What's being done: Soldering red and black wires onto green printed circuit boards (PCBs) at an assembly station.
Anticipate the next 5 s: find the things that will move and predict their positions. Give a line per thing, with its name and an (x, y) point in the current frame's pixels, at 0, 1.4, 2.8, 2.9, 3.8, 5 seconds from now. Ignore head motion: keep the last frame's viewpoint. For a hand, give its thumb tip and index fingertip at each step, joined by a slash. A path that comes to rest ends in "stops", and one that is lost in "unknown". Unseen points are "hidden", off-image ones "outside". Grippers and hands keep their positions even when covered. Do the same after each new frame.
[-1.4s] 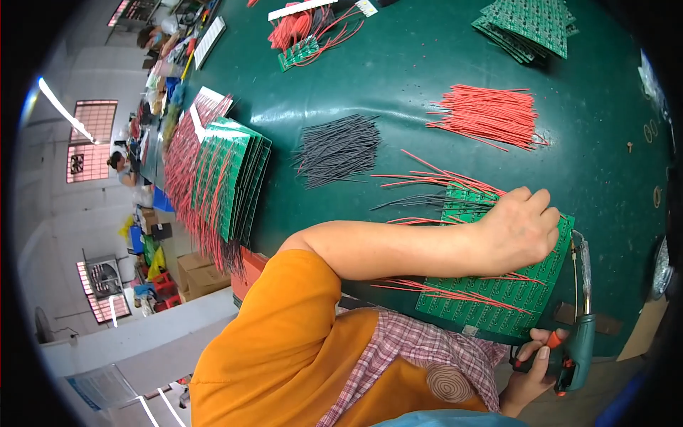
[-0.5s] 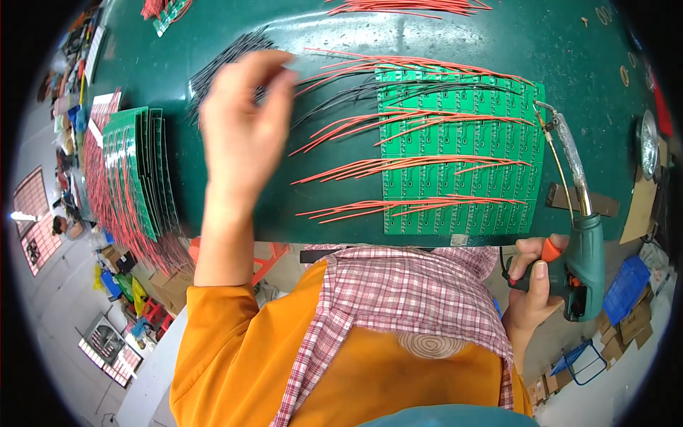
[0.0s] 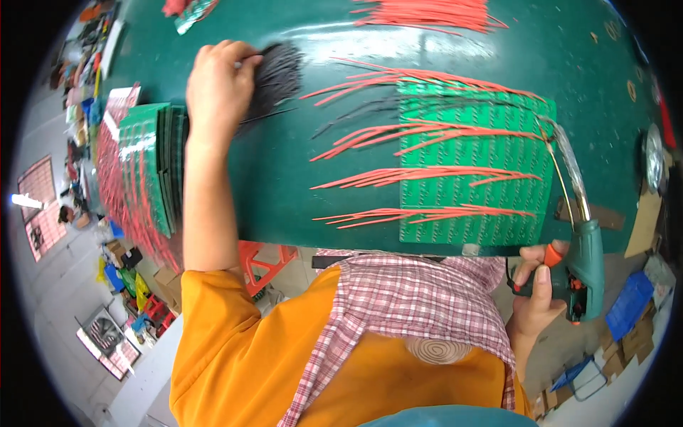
green soldering gun: (586, 231) (586, 231) (582, 237) (581, 248) (564, 261) (545, 239)
bunch of black wires: hidden (220, 43) (527, 138) (542, 140) (540, 149) (400, 148)
left hand: (251, 57)/(248, 55) (225, 43)/(227, 37) (499, 117)/(523, 113) (517, 132)/(534, 126) (517, 143)/(534, 137) (364, 153)/(392, 140)
right hand: (542, 268)/(557, 237) (547, 268)/(557, 239) (548, 272)/(556, 242) (547, 282)/(554, 256) (529, 288)/(528, 281) (509, 281)/(517, 246)

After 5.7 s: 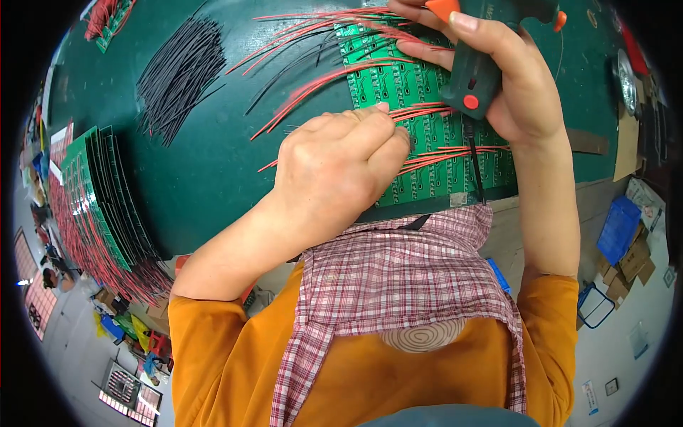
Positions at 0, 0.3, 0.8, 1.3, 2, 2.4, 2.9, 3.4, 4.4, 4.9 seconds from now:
green soldering gun: (486, 32) (559, 53) (495, 185) (510, 185) (504, 180) (504, 180) (496, 182) (507, 180) (520, 185) (503, 186)
bunch of black wires: (354, 115) (366, 119) (355, 102) (354, 102) (352, 102) (346, 103) (371, 97) (368, 96) (387, 94) (399, 88)
left hand: (381, 148)/(398, 132) (332, 125)/(350, 112) (317, 119)/(335, 100) (314, 118)/(333, 99) (319, 114)/(335, 95) (313, 113)/(332, 93) (346, 105)/(354, 89) (344, 105)/(352, 89) (354, 98)/(376, 82) (366, 97)/(389, 81)
right hand: (455, 16)/outside (525, 141)/(497, 91) (458, 232)/(457, 215) (462, 232)/(462, 209) (463, 231)/(460, 209) (470, 233)/(468, 204) (464, 230)/(461, 211) (475, 232)/(474, 203) (485, 237)/(484, 209) (477, 233)/(470, 218)

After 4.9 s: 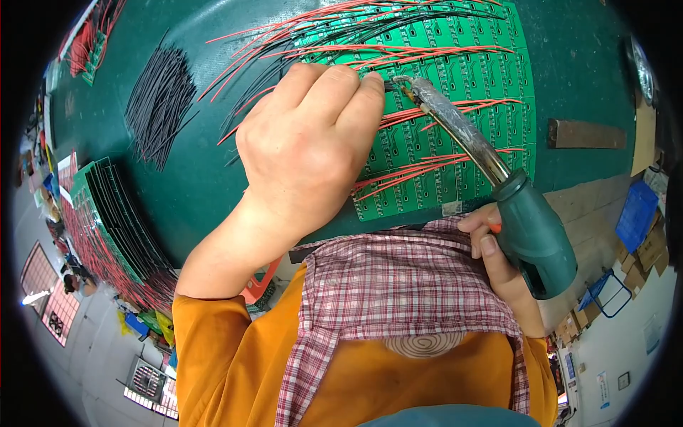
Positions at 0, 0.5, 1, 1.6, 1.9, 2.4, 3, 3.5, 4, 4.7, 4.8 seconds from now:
green soldering gun: (512, 189) (525, 193) (507, 189) (525, 187) (528, 193) (515, 195) (536, 197) (525, 191) (536, 196) (518, 199) (533, 203)
bunch of black wires: (387, 86) (381, 89) (378, 88) (377, 90) (361, 99) (401, 88) (398, 88) (405, 86) (412, 84) (417, 85) (418, 86)
left hand: (353, 100)/(375, 80) (353, 107)/(362, 87) (349, 110)/(359, 88) (350, 110)/(358, 91) (338, 105)/(356, 87) (371, 108)/(382, 85) (362, 94)/(390, 78) unknown
right hand: (482, 241)/(476, 223) (484, 242)/(478, 221) (474, 239)/(469, 218) (486, 243)/(491, 207) (492, 246)/(490, 214) (485, 246)/(489, 221) (497, 242)/(494, 220) (492, 236)/(487, 219) (499, 239)/(493, 220) (487, 240)/(483, 222) (494, 241)/(488, 222)

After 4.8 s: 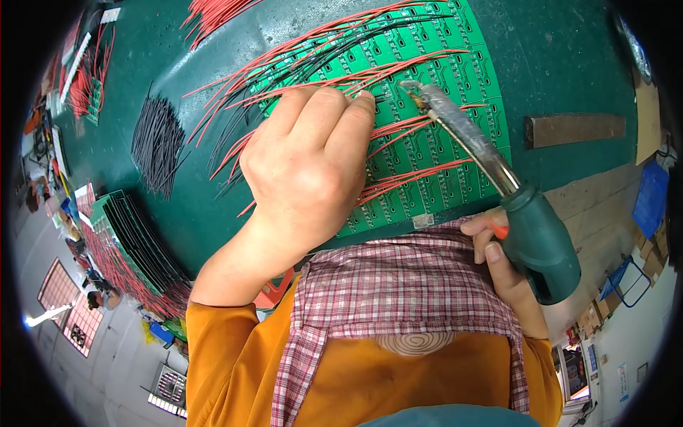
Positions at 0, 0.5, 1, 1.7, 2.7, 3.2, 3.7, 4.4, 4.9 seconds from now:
green soldering gun: (521, 203) (518, 208) (506, 215) (520, 204) (512, 204) (532, 197) (543, 187) (557, 177) (549, 169)
bunch of black wires: (380, 99) (394, 101) (382, 103) (379, 98) (401, 87) (282, 130) stops
left hand: (346, 115)/(365, 97) (355, 111)/(378, 99) (345, 124)/(369, 104) (347, 124)/(360, 101) (366, 116)/(380, 93) (352, 123)/(373, 94) (202, 126)/(204, 114) (151, 122)/(149, 110) (131, 121)/(130, 116)
right hand: (479, 244)/(473, 225) (480, 248)/(475, 232) (469, 254)/(465, 238) (478, 249)/(469, 232) (477, 244)/(473, 229) (489, 246)/(488, 226) (503, 238)/(509, 202) (514, 229)/(523, 189) (503, 221)/(511, 183)

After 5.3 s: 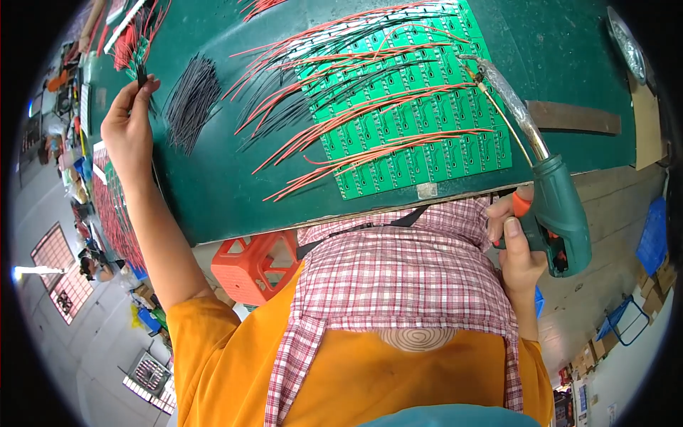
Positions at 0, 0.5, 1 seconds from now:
green soldering gun: (550, 171) (541, 172) (533, 182)
bunch of black wires: (143, 85) (156, 164) (344, 81)
left hand: (151, 85)/(153, 77) (193, 162)/(193, 165) (293, 87)/(324, 64)
right hand: (509, 220)/(518, 185) (499, 217)/(508, 183) (497, 231)/(505, 196)

